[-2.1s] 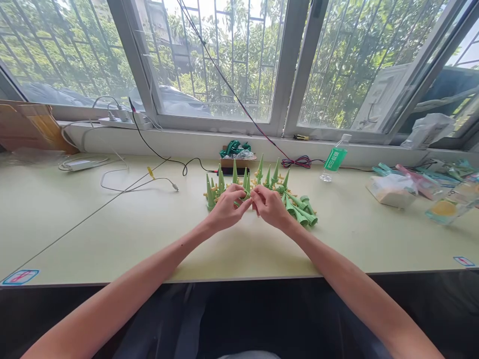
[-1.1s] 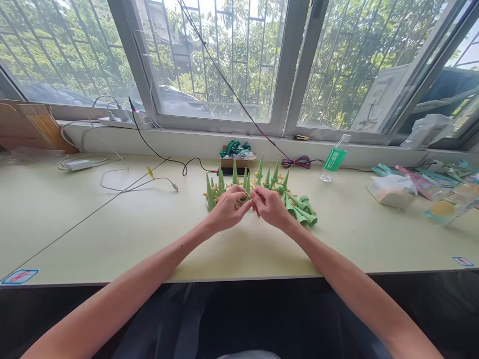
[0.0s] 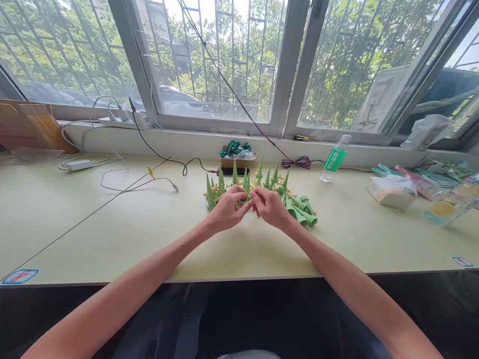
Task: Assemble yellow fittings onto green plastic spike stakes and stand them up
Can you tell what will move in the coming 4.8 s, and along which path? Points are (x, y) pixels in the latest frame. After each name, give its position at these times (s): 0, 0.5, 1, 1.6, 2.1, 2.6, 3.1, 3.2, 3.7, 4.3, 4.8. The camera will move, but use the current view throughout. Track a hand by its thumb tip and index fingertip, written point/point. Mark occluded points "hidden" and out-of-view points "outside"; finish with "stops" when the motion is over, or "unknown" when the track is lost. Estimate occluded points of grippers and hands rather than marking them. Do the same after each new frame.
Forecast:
right hand: (251, 194)/(254, 204) (251, 194)/(253, 204) (251, 192)/(253, 202) (251, 193)/(252, 201) (249, 193)/(252, 198) stops

